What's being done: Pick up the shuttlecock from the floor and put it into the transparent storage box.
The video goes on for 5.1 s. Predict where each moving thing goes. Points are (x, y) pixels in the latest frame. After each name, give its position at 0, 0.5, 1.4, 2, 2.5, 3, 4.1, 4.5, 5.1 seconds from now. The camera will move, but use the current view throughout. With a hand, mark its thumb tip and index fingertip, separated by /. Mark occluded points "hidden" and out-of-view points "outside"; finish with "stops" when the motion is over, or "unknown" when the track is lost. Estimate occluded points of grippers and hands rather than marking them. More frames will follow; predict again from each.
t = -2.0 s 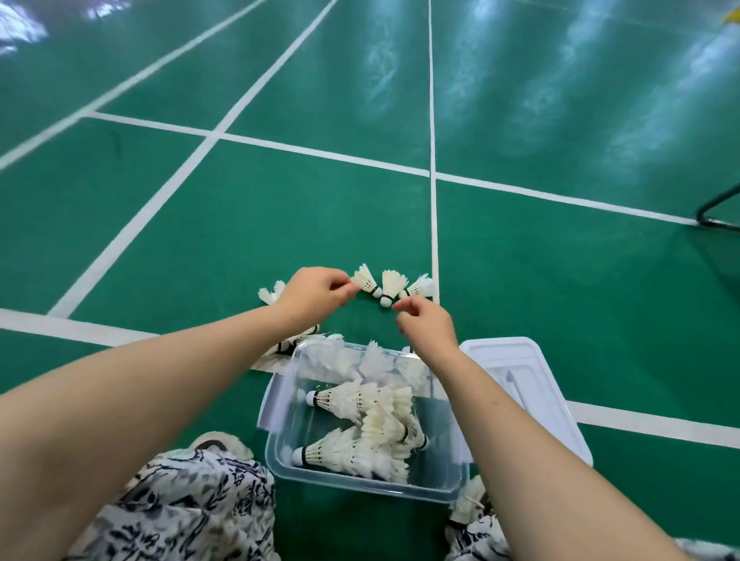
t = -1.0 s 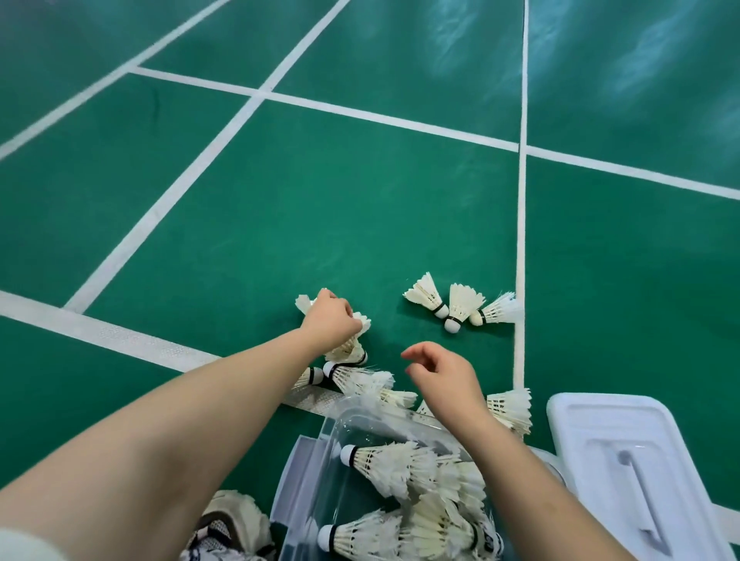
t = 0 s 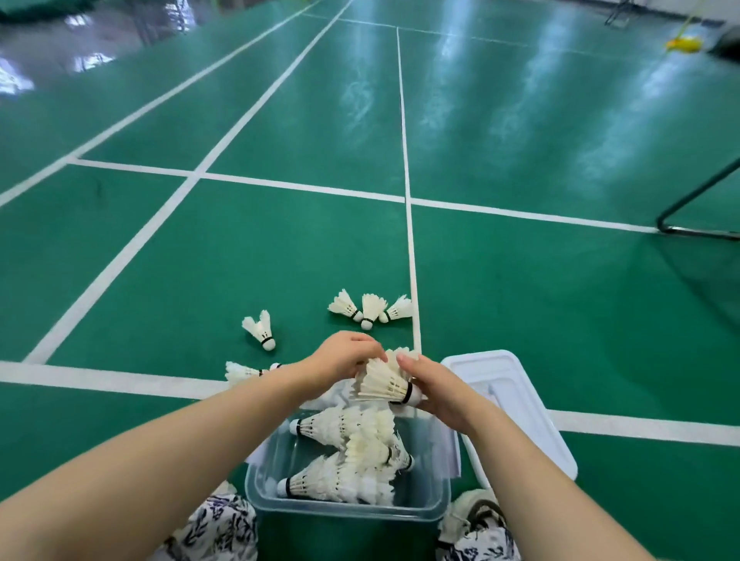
white feather shuttlecock: (386, 385) (323, 436) (360, 444) hidden hidden hidden hidden hidden hidden
white feather shuttlecock: (399, 361) (404, 385) (393, 404) (366, 385) (315, 420) (343, 440) hidden hidden hidden
white feather shuttlecock: (330, 389) (330, 389) (330, 389) (330, 389) (330, 389) (330, 389) (330, 389) (330, 389) (330, 342)
white feather shuttlecock: (309, 375) (309, 375) (309, 375) (309, 375) (309, 375) (309, 375) (309, 375) (312, 375) (306, 342)
white feather shuttlecock: (290, 373) (290, 373) (290, 373) (290, 373) (290, 373) (290, 373) (290, 373) (300, 376) (298, 342)
left hand: (384, 358)/(385, 363) (338, 415)/(342, 409) (372, 427)/(369, 411) (367, 418)/(387, 362) (316, 421)/(326, 388) (339, 459)/(339, 428) (293, 346)/(286, 331) (301, 374)/(323, 349) (303, 353)/(306, 330)
right hand: (388, 356)/(382, 364) (397, 356)/(398, 375) (382, 374)/(393, 395) (351, 393)/(367, 374) (369, 384)/(371, 400) (372, 390)/(373, 406) (372, 334)/(372, 335) (339, 368)/(344, 359) (340, 345)/(348, 335)

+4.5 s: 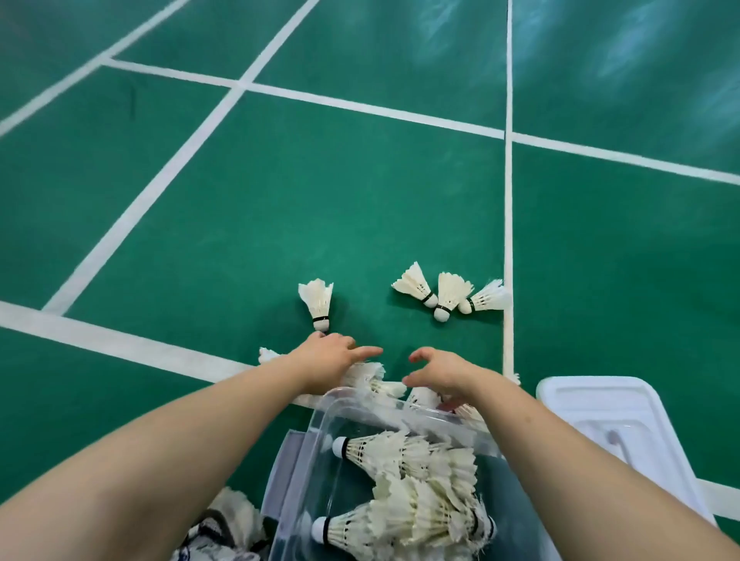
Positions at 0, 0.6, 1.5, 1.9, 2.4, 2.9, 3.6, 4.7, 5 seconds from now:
white feather shuttlecock: (388, 391) (392, 336) (473, 390) (456, 363) (436, 416) (345, 460) (382, 485) hidden hidden
white feather shuttlecock: (365, 376) (361, 336) (456, 438) (465, 420) (464, 458) (501, 425) (480, 430) (432, 456) (426, 494)
white feather shuttlecock: (349, 375) (351, 335) (438, 441) (471, 454) (479, 474) (508, 464) (489, 471) (388, 434) (351, 406)
left hand: (352, 373)/(381, 342) (356, 351)/(362, 317) (452, 448)/(474, 356) (475, 425)/(444, 365) (437, 423)/(429, 424) (355, 433)/(353, 442) (374, 494)/(353, 481) (350, 435)/(392, 391) (306, 393)/(351, 363)
right hand: (403, 378)/(408, 359) (409, 350)/(418, 332) (463, 428)/(460, 427) (426, 460)/(449, 399) (440, 473)/(451, 426) (477, 451)/(499, 411) (456, 460)/(479, 413) (444, 463)/(446, 482) (442, 474)/(430, 494)

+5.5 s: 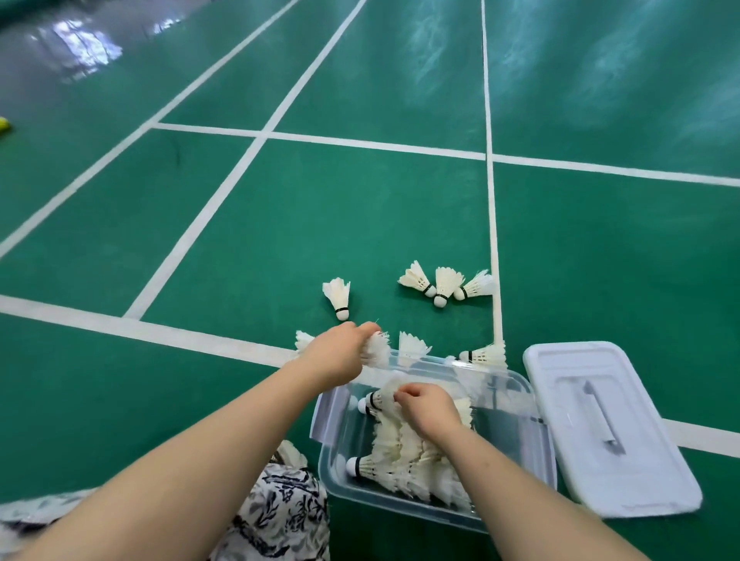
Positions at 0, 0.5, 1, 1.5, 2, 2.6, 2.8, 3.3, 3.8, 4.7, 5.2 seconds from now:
white feather shuttlecock: (376, 348) (400, 356) (435, 395) (413, 394) (408, 400) (405, 399) hidden hidden hidden hidden hidden
white feather shuttlecock: (304, 341) (304, 341) (304, 341) (304, 341) (304, 341) (304, 341) (304, 341) (344, 338) (394, 349) (378, 339) (378, 358)
white feather shuttlecock: (410, 349) (410, 349) (410, 349) (410, 349) (410, 349) (410, 349) (410, 349) (410, 349) (410, 358) (392, 322) (439, 391)
white feather shuttlecock: (484, 356) (484, 356) (484, 356) (484, 356) (484, 356) (484, 356) (484, 356) (484, 356) (431, 339) (461, 307) (487, 294)
white feather shuttlecock: (472, 376) (472, 376) (472, 376) (472, 376) (472, 376) (472, 376) (472, 376) (457, 361) (440, 355) (450, 346) (465, 357)
left hand: (346, 350)/(378, 324) (364, 348)/(397, 322) (427, 400)/(428, 324) (384, 391)/(406, 360) (383, 396)/(406, 367) (345, 304)/(351, 288) (318, 304)/(313, 291) (350, 327)/(340, 312) (406, 349)/(405, 345) (372, 317)/(371, 319) (429, 372)/(422, 373)
right hand: (396, 393)/(390, 396) (424, 373)/(421, 358) (434, 392)/(440, 415) (411, 404)/(410, 420) (415, 416)/(408, 423) (473, 335)/(458, 321) (507, 315)/(503, 312) (461, 322)/(473, 319) (436, 342)/(418, 310) (460, 324)/(464, 320) (487, 318)/(477, 310)

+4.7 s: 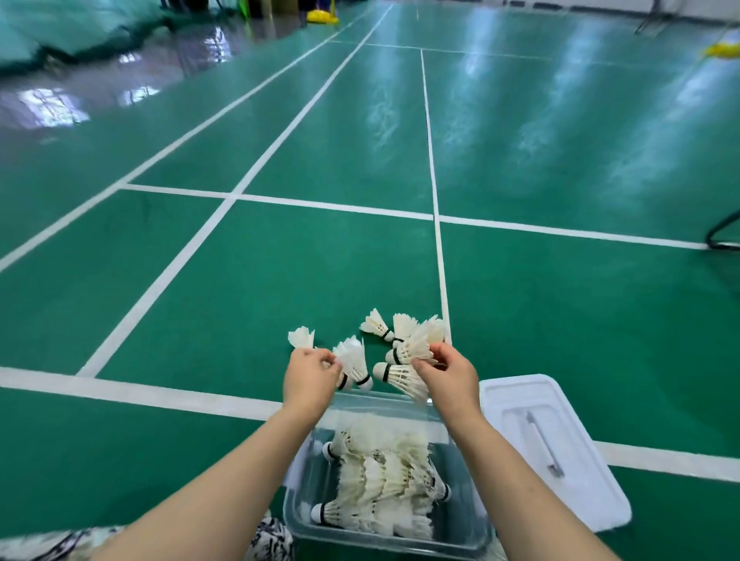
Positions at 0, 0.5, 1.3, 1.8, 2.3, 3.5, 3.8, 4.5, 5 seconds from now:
white feather shuttlecock: (341, 378) (341, 396) (341, 426) (336, 413) (342, 407) (350, 421) (359, 428) (363, 427) (362, 422)
white feather shuttlecock: (354, 362) (397, 424) (374, 407) (362, 389) (369, 384) (382, 398) (393, 409) (395, 404) (420, 418)
white feather shuttlecock: (414, 346) (435, 333) (432, 341) (391, 423) (385, 432) (391, 444) hidden hidden hidden
white feather shuttlecock: (402, 378) (415, 387) (381, 361) (360, 344) (364, 338) (385, 355) (404, 365) (402, 359) (389, 351)
left hand: (335, 358)/(335, 361) (387, 405)/(381, 408) (363, 392)/(358, 396) (347, 376)/(345, 382) (352, 371)/(349, 375) (368, 386)/(367, 392) (381, 392)/(381, 396) (381, 394)/(381, 398) (382, 395)/(377, 391)
right hand: (412, 360)/(415, 356) (432, 352)/(425, 346) (444, 353)/(441, 357) (394, 426)/(399, 454) (396, 433)/(396, 440) (394, 442)/(402, 426) (415, 387)/(426, 366) (395, 415)/(407, 401) (418, 420)/(421, 423)

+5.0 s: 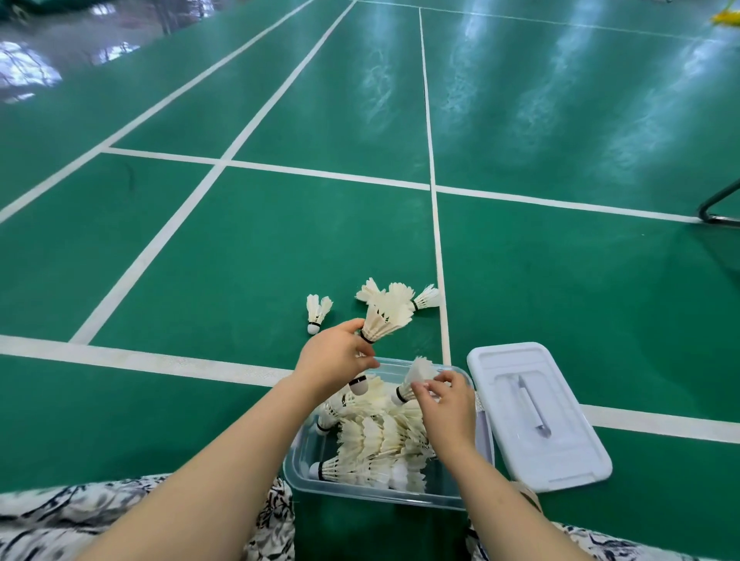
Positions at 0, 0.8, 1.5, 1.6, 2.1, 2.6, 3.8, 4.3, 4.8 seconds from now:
white feather shuttlecock: (358, 383) (349, 386) (355, 362) (355, 351) (352, 353) (370, 364) (359, 396) (359, 396) hidden
white feather shuttlecock: (414, 379) (383, 394) hidden hidden hidden hidden hidden hidden hidden
white feather shuttlecock: (385, 315) (373, 318) (424, 359) (422, 376) (405, 398) (408, 399) (402, 402) (402, 402) hidden
left hand: (378, 357)/(373, 354) (369, 365)/(366, 354) (350, 357)/(365, 345) (345, 349)/(360, 325) (341, 347)/(348, 332) (365, 356)/(379, 348) (362, 368)/(376, 335) (349, 375)/(358, 355) (370, 366)/(379, 355)
right hand: (412, 382)/(415, 385) (375, 396)/(384, 385) (428, 355)/(425, 363) (430, 367)/(423, 380) (409, 399)/(405, 412) (405, 394)/(422, 383) (357, 467)/(365, 473) (357, 476)/(351, 479) (379, 409)/(366, 416)

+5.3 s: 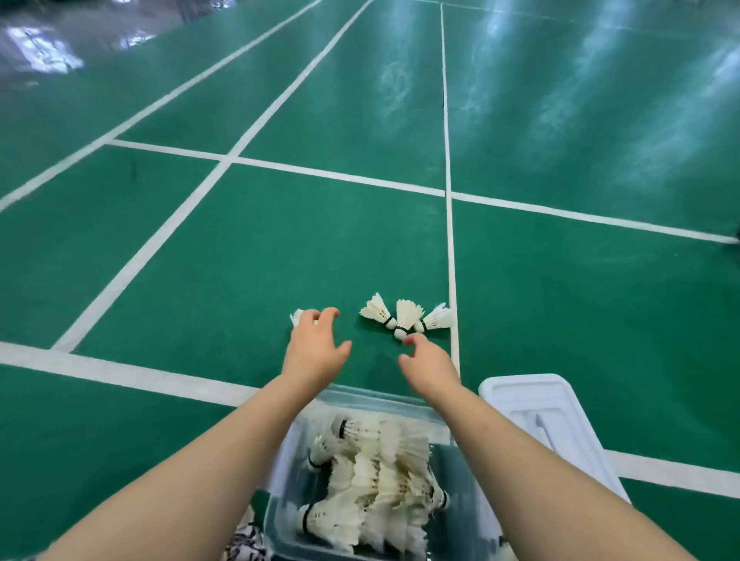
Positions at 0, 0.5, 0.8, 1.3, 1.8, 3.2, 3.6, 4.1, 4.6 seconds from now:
white feather shuttlecock: (297, 318) (342, 323) (360, 325) (365, 334) (374, 350) hidden hidden hidden hidden
white feather shuttlecock: (377, 310) (377, 310) (375, 309) (379, 298) (390, 317) (389, 395) (383, 401) (410, 434) (377, 491)
pair of white feather shuttlecocks: (421, 317) (421, 317) (392, 324) (402, 330) (415, 346) (359, 500) hidden hidden hidden
left hand: (347, 340)/(335, 312) (335, 316)/(327, 295) (368, 308)/(368, 302) (369, 295)/(369, 297) (361, 331)/(403, 299) (336, 400)/(375, 394) (332, 402)/(362, 406) (377, 437)/(393, 441) (355, 421)/(376, 422)
right hand: (407, 357)/(403, 340) (422, 305)/(434, 291) (396, 309)/(399, 310) (404, 315)/(405, 320) (416, 321)/(411, 326) (356, 504)/(353, 502) (370, 472)/(378, 479) (405, 459)/(411, 447) (397, 477)/(410, 518)

